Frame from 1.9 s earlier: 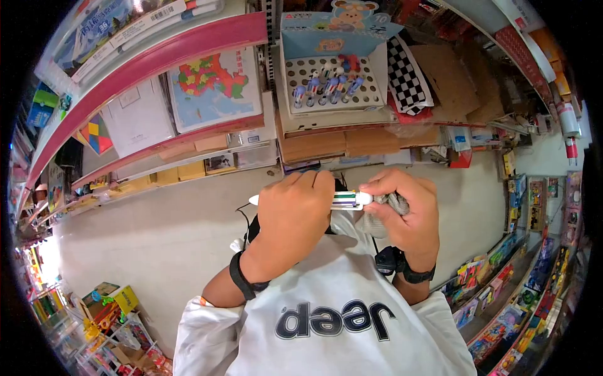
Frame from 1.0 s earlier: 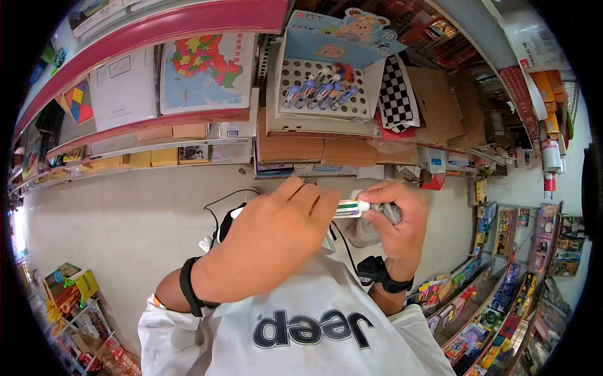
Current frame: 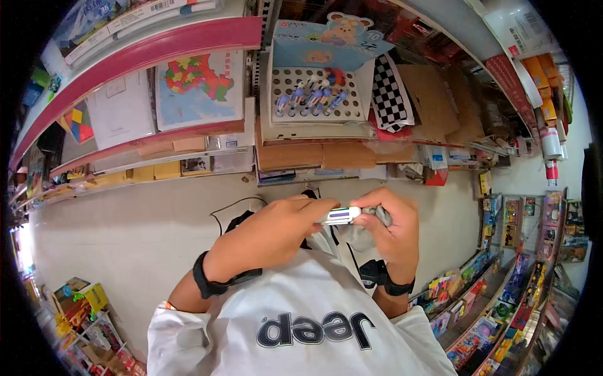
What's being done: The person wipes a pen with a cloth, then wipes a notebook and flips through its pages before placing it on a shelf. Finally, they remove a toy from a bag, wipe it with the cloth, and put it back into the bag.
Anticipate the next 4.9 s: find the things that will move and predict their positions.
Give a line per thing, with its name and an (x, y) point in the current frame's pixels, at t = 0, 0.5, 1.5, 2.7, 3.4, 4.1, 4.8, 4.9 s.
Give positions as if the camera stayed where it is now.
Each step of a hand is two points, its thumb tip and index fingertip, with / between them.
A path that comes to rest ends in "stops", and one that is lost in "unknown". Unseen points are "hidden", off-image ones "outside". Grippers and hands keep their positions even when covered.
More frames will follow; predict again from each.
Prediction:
white multicolor pen: (332, 217) (270, 68) hidden hidden hidden hidden hidden hidden
gray cloth: (370, 224) (359, 223) (354, 212) (255, 223) (182, 293) (107, 266) (115, 229) (117, 230)
left hand: (313, 230)/(330, 211) (278, 79)/(280, 59) (256, 94)/(265, 81) (231, 221)/(236, 208) (166, 267)/(162, 252) (67, 190)/(60, 170) (75, 177)/(66, 167) (72, 180)/(66, 168)
right hand: (353, 216)/(357, 202) (346, 215)/(350, 198) (346, 208)/(347, 189) (261, 235)/(266, 223) (191, 302)/(197, 288) (114, 270)/(122, 264) (113, 233)/(116, 236) (115, 233)/(118, 238)

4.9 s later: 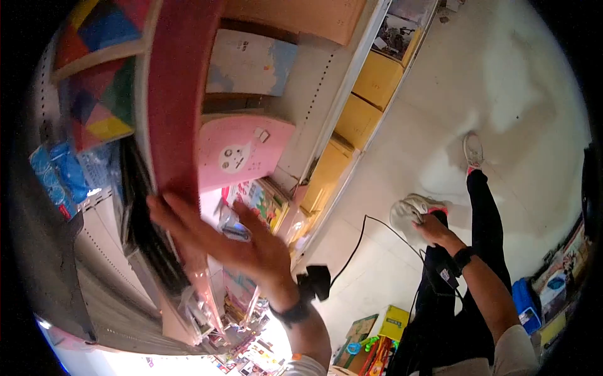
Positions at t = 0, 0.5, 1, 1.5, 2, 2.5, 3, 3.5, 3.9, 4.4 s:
gray cloth: (407, 217) (433, 212) (437, 223) (435, 202) (464, 116) (437, 90) (428, 102) (422, 90) (422, 94) (429, 97)
blue and white cloud notebook: (251, 64) (251, 64) (260, 61) (376, 89) (445, 121) (423, 104) (419, 98) (419, 94) (412, 99) (411, 96)
left hand: (230, 197)/(170, 191) (284, 119)/(286, 114) (269, 80)/(271, 90) (361, 145)/(345, 127) (431, 143)/(421, 129) (407, 103)/(422, 97) (400, 103)/(418, 91) (403, 101)/(416, 89) (413, 114)/(405, 96) (414, 116)/(408, 100)
right hand: (411, 223)/(417, 227) (439, 217)/(438, 220) (440, 223)/(440, 227) (435, 209)/(434, 213) (473, 125)/(469, 123) (439, 109)/(437, 87) (444, 124)/(427, 109) (440, 107)/(426, 89) (440, 120)/(424, 107) (436, 123)/(421, 112)

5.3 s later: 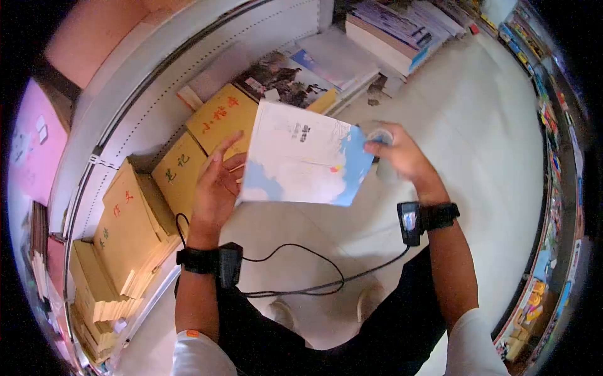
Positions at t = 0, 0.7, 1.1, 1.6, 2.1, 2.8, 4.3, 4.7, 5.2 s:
gray cloth: (379, 146) (353, 116) (386, 90) (398, 133) (372, 107) (280, 165) (335, 148) (319, 155) (286, 174)
blue and white cloud notebook: (303, 155) (334, 200) (332, 178) (300, 147) (299, 149) (290, 142) (227, 151) (287, 169) (261, 185)
left hand: (212, 150)/(244, 137) (302, 210)/(312, 176) (290, 184)/(299, 155) (270, 157)/(271, 129) (266, 159)/(268, 135) (238, 160)/(270, 148) (172, 159)/(206, 138) (275, 165)/(268, 163) (222, 164)/(267, 155)
right hand: (363, 149)/(363, 131) (362, 120)/(355, 100) (433, 68)/(414, 72) (419, 102)/(416, 120) (388, 99)/(391, 109) (301, 212)/(274, 180) (336, 166)/(336, 162) (317, 161)/(289, 180) (288, 216)/(280, 171)

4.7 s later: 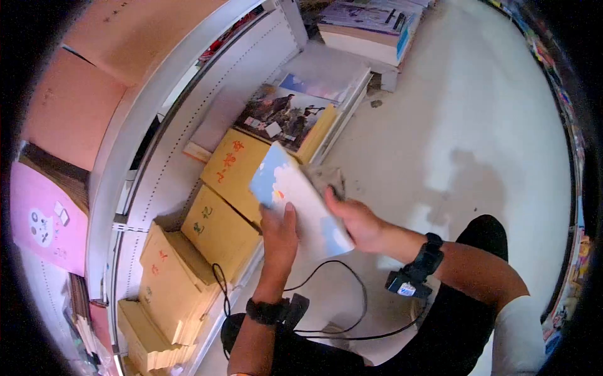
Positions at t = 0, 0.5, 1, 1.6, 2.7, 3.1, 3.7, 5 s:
gray cloth: (325, 180) (296, 210) (305, 192) (303, 202) (356, 188) (348, 217) (380, 140) (306, 217)
blue and white cloud notebook: (300, 202) (275, 226) (306, 230) (310, 211) (251, 198) (282, 206) (252, 200) (264, 184)
left hand: (287, 202)/(282, 199) (231, 216)/(274, 195) (256, 216)/(287, 197) (254, 222)/(278, 208) (210, 209)/(244, 188) (243, 205)/(272, 189) (214, 213)/(256, 188) (228, 212)/(263, 185)
right hand: (324, 188)/(303, 213) (310, 250)/(289, 209) (306, 242)/(284, 199) (314, 254)/(279, 220) (358, 158)/(358, 155) (330, 194)/(329, 179) (401, 96)/(392, 114) (323, 267)/(283, 248)

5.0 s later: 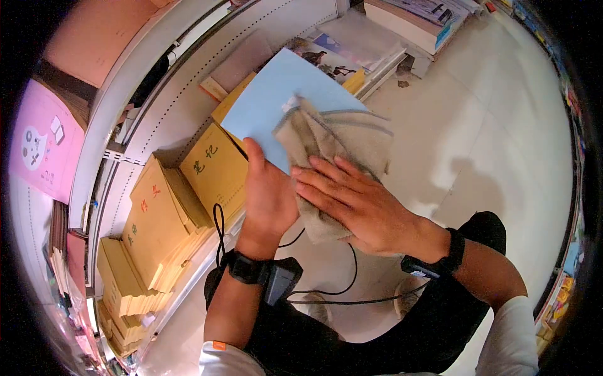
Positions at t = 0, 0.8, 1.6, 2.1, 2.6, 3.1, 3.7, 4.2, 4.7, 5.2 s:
gray cloth: (332, 160) (335, 160) (390, 199) (408, 225) (402, 209) (407, 187) (404, 192) (397, 195) (398, 176) (382, 178)
blue and white cloud notebook: (292, 118) (292, 115) (335, 183) (352, 185) (346, 181) (334, 171) (329, 172) (338, 173) (309, 147) (89, 30)
left hand: (245, 139)/(290, 119) (242, 137)/(289, 122) (317, 199)/(335, 169) (323, 163)/(332, 149) (326, 153)/(331, 144) (294, 146)/(315, 146) (277, 150)/(309, 140) (271, 148)/(309, 146) (277, 159)/(271, 145) (70, 46)/(70, 43)
right hand: (336, 219)/(301, 188) (338, 228)/(309, 199) (367, 156)/(354, 158) (371, 149)/(341, 176) (366, 159)/(360, 171) (381, 161)/(378, 156) (375, 151)/(358, 145) (364, 164)/(356, 163) (406, 130)/(367, 148) (358, 126)/(337, 161)

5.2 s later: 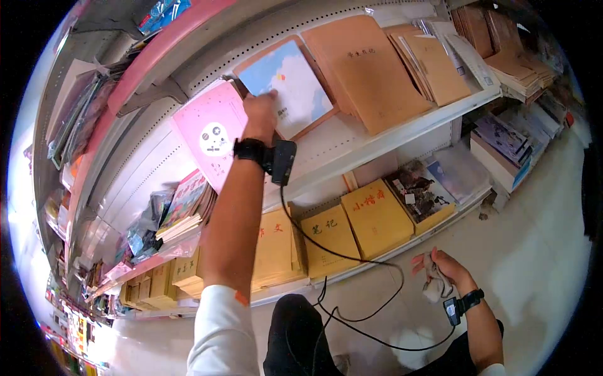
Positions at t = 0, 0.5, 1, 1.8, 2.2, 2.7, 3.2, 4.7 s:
gray cloth: (435, 280) (441, 290) (436, 297) (435, 292) (433, 297) (435, 298) (460, 304) (488, 260)
blue and white cloud notebook: (285, 89) (292, 100) stops
left hand: (272, 93)/(270, 89) (285, 119)/(267, 113) (282, 114)/(268, 109) (184, 188)/(172, 173) (196, 229)/(188, 210) (193, 221)/(184, 205) (188, 219)/(181, 203) (447, 291)/(452, 277)
right hand: (433, 246)/(414, 263) (434, 260)/(417, 278) (417, 284)/(411, 284) (434, 298)/(430, 277) (434, 303)/(427, 285) (436, 303)/(430, 287) (466, 300)/(465, 295) (467, 293)/(480, 266)

